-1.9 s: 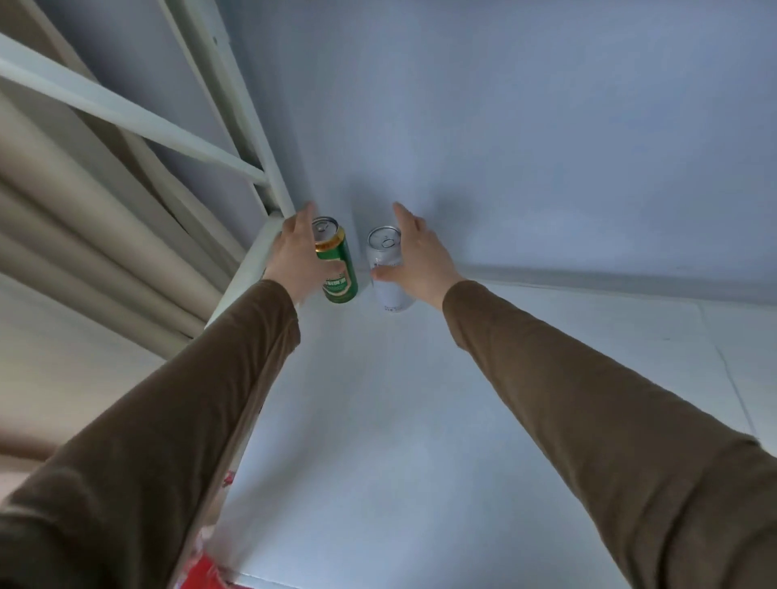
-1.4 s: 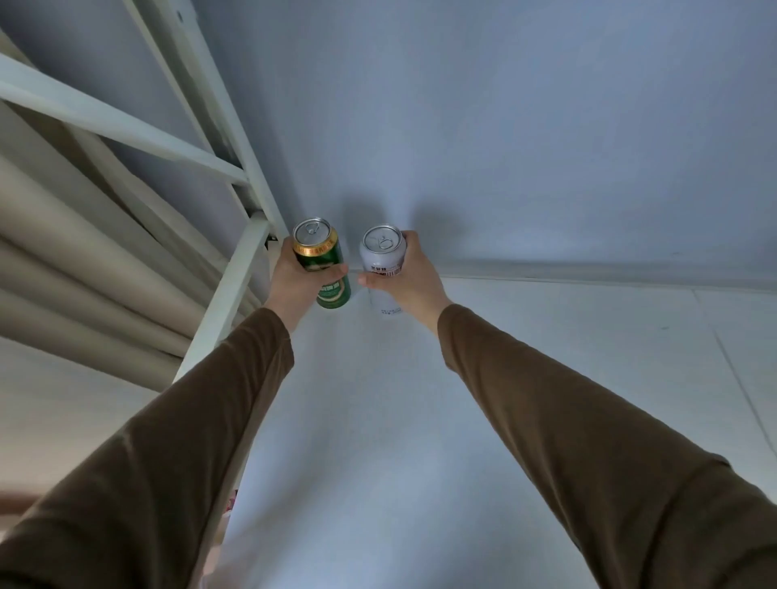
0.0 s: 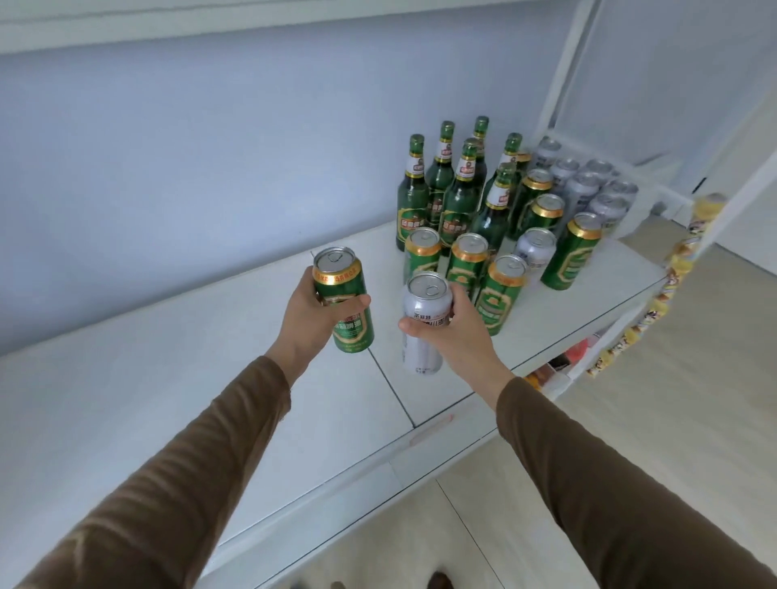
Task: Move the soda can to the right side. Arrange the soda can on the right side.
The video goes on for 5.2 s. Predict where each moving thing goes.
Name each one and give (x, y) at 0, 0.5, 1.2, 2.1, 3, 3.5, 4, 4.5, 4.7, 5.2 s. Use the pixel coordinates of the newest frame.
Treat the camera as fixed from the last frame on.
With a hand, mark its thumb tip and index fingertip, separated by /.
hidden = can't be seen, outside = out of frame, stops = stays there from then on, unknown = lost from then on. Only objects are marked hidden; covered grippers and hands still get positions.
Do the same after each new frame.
green can with gold rim: (344, 300) (430, 301) (464, 300) (504, 296) hidden hidden hidden hidden hidden hidden
white can: (425, 322) (515, 324) (565, 283) (549, 284) stops
green can with gold rim: (520, 168) (520, 168) (520, 168) (520, 168) (520, 168) (535, 163) (538, 156) (546, 144) (552, 139) (574, 125)
white can: (545, 153) (545, 153) (545, 153) (545, 153) (545, 153) (547, 155) (539, 157) (530, 161) (526, 162) (525, 165)
left hand: (368, 301)/(344, 273) (452, 309)/(429, 280) (483, 309)/(448, 283) (504, 238)/(465, 189) (583, 119)/(562, 96) (536, 153)/(520, 136) (524, 161)/(503, 154) (510, 167)/(494, 158) (508, 168)/(492, 160) (521, 160)/(494, 149)
right hand: (398, 323)/(424, 291) (494, 324)/(518, 299) (555, 286)/(569, 261) (620, 215)/(628, 190) (582, 111)/(578, 101) (546, 152)/(535, 135) (537, 158)/(530, 143) (527, 156)/(517, 144) (522, 156)/(512, 145) (527, 149)/(514, 137)

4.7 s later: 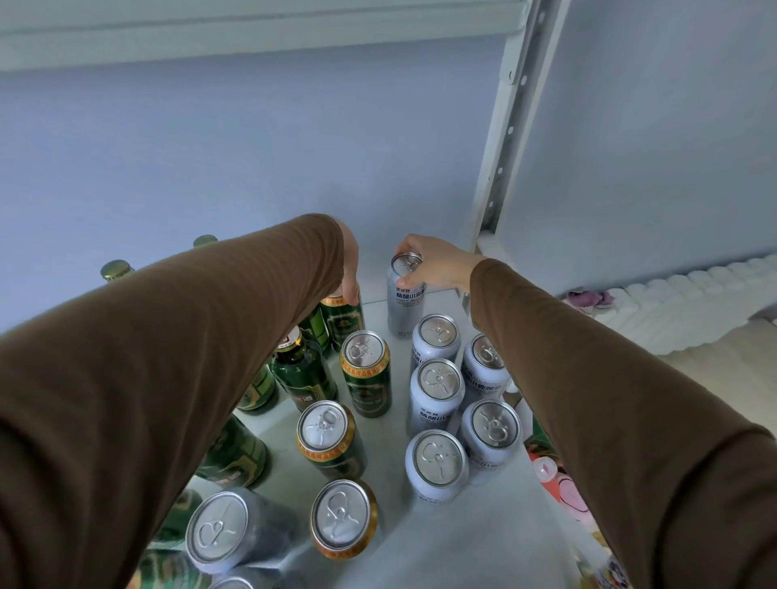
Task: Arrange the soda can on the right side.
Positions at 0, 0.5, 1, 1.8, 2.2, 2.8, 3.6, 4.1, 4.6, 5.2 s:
green can with gold rim: (367, 372) (367, 372) (367, 372) (367, 372) (367, 372) (367, 372) (373, 383) (388, 366) (392, 363) (366, 372)
white can: (484, 363) (484, 363) (488, 363) (455, 289) (448, 287) (454, 279) stops
white can: (436, 336) (436, 336) (436, 336) (436, 336) (436, 336) (436, 336) (436, 336) (459, 325) (462, 326) (466, 331)
left hand: (353, 305)/(331, 286) (376, 297)/(366, 259) (410, 295)/(412, 244) (405, 294)/(408, 264) (395, 290)/(407, 260) (400, 295)/(408, 233) (383, 383)/(374, 321) (398, 364)/(386, 316) (406, 357)/(389, 306) (381, 355)/(354, 330)
right hand: (398, 283)/(398, 257) (396, 278)/(397, 248) (474, 373)/(471, 330) (457, 282)/(446, 261) (455, 280)/(435, 259) (450, 249)/(446, 212) (431, 350)/(429, 320) (454, 320)/(457, 296) (447, 325)/(469, 294) (461, 324)/(466, 291)

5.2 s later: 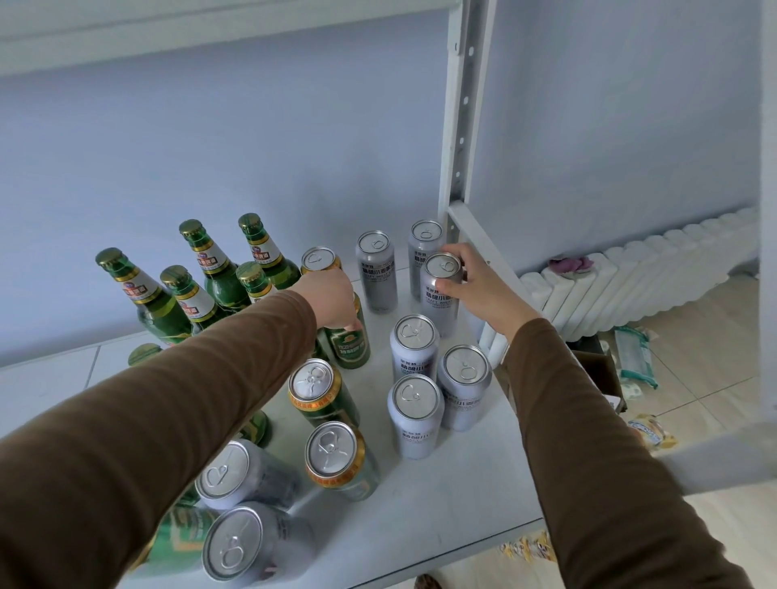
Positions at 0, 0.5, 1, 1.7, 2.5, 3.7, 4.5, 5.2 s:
green can with gold rim: (347, 330) (342, 333) (330, 328) stops
white can: (414, 345) (414, 345) (414, 345) (412, 341) (391, 310) (381, 314) stops
white can: (463, 385) (463, 385) (463, 385) (463, 377) (458, 334) (449, 342) stops
white can: (415, 414) (415, 414) (415, 414) (415, 414) (415, 414) (418, 419) (484, 390) (481, 391)
left hand: (363, 318)/(337, 299) (357, 322)/(329, 298) (421, 331)/(423, 275) (413, 371)/(431, 320) (385, 321)/(399, 274) (358, 423)/(386, 365) (341, 392)/(366, 350) (305, 424)/(333, 350)
right hand: (435, 285)/(438, 255) (430, 288)/(430, 254) (473, 277)/(467, 259) (447, 417)/(464, 368) (443, 364)/(465, 331) (400, 456)/(431, 395) (459, 421)/(486, 377) (425, 487)/(454, 455)

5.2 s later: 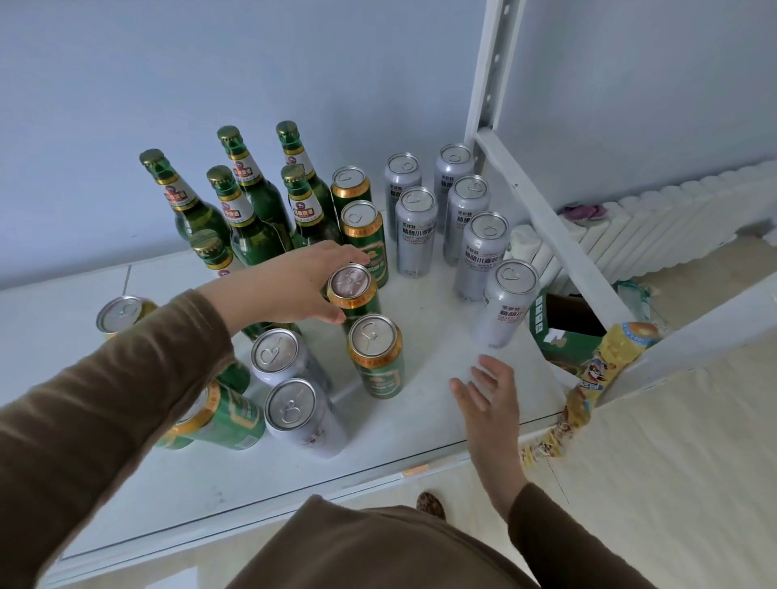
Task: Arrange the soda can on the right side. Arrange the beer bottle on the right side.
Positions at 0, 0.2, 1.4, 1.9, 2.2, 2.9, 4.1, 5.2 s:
green can with gold rim: (353, 293) (355, 294) (386, 272) (379, 283) stops
green can with gold rim: (376, 355) (376, 355) (410, 334) (401, 330) stops
green beer bottle: (188, 209) (188, 209) (188, 209) (188, 209) (188, 209) (188, 209) (155, 234) (74, 247)
green beer bottle: (245, 222) (245, 222) (245, 222) (245, 222) (245, 222) (245, 222) (195, 231) (98, 238)
left hand: (347, 317)/(371, 254) (347, 323)/(374, 255) (381, 292)/(393, 230) (347, 271)/(369, 220) (308, 256)/(330, 213) (151, 186)/(127, 128) (171, 257)/(161, 219) (90, 265)/(71, 235)
right hand: (450, 382)/(477, 357) (375, 396)/(404, 340) (388, 371)/(414, 326) (382, 370)/(402, 323) (381, 337)/(425, 282) (179, 172)/(197, 124) (169, 181)/(170, 181) (62, 197)/(64, 193)

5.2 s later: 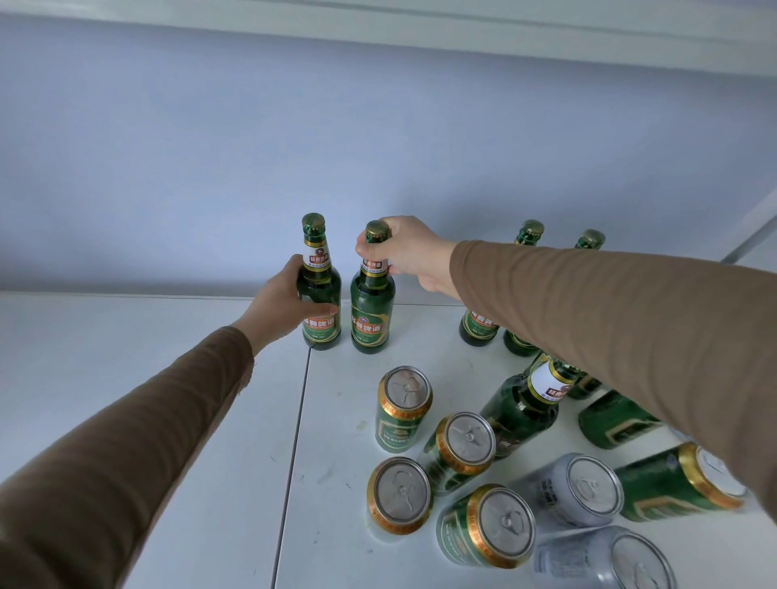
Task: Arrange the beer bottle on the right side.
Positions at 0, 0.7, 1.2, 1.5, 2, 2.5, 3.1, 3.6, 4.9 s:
green beer bottle: (318, 288) (324, 270) stops
green beer bottle: (373, 294) (373, 276) stops
green beer bottle: (498, 291) (498, 291) (498, 291) (498, 291) (500, 288) (476, 275) (300, 292) (292, 346) (309, 347)
green beer bottle: (588, 244) (588, 244) (588, 244) (588, 244) (557, 296) (554, 265) (434, 268) (372, 328) (373, 355)
left hand: (332, 310)/(319, 275) (339, 290)/(312, 233) (513, 289)/(499, 244) (523, 300)/(508, 257) (518, 307)/(510, 271) (491, 298)/(484, 262) (316, 330)/(315, 268) (301, 369)/(300, 330) (320, 369)/(319, 315)
right hand: (357, 250)/(359, 245) (447, 216)/(441, 198) (641, 245)/(639, 232) (582, 274)/(578, 256) (560, 284)/(553, 267) (560, 246)/(545, 232) (430, 244)/(417, 227) (364, 304)/(365, 291) (364, 336)/(359, 310)

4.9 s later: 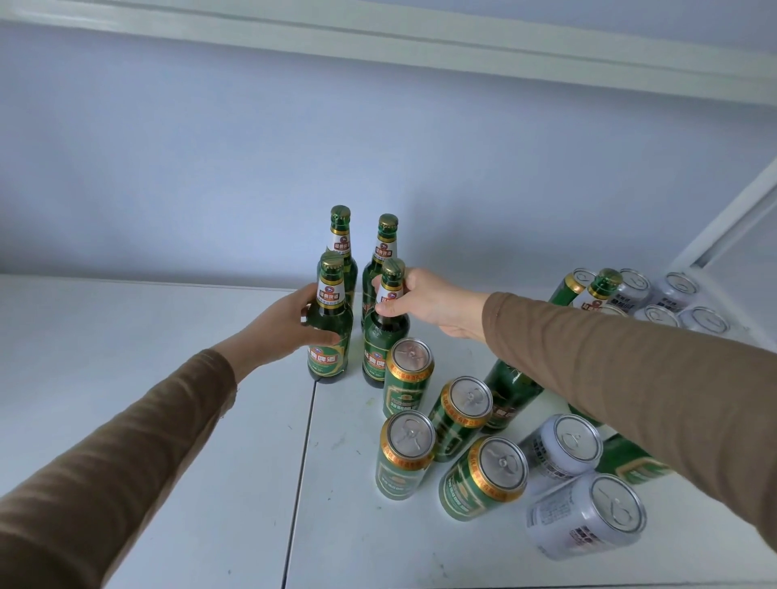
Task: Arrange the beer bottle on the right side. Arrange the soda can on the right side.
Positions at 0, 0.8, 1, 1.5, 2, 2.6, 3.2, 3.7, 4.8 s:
green beer bottle: (386, 328) (399, 303) stops
green beer bottle: (510, 391) (510, 391) (510, 391) (512, 376) (508, 360) (379, 230) (258, 386) (305, 378) (315, 380)
green beer bottle: (595, 294) (595, 294) (595, 294) (572, 333) (574, 326) (639, 184) (345, 370) (364, 382) (362, 391)
left hand: (337, 341)/(337, 296) (505, 355)/(495, 279) (545, 377)/(538, 306) (538, 400)/(532, 354) (539, 385)/(526, 344) (438, 323)/(431, 218) (257, 426)/(264, 371) (310, 403)/(313, 364) (315, 408)/(317, 354)
right hand: (379, 311)/(374, 290) (645, 277)/(636, 248) (660, 311)/(657, 285) (569, 317)/(587, 297) (573, 297)/(587, 299) (719, 93)/(715, 96) (330, 332)/(341, 312) (346, 352)/(363, 329) (360, 369)/(363, 346)

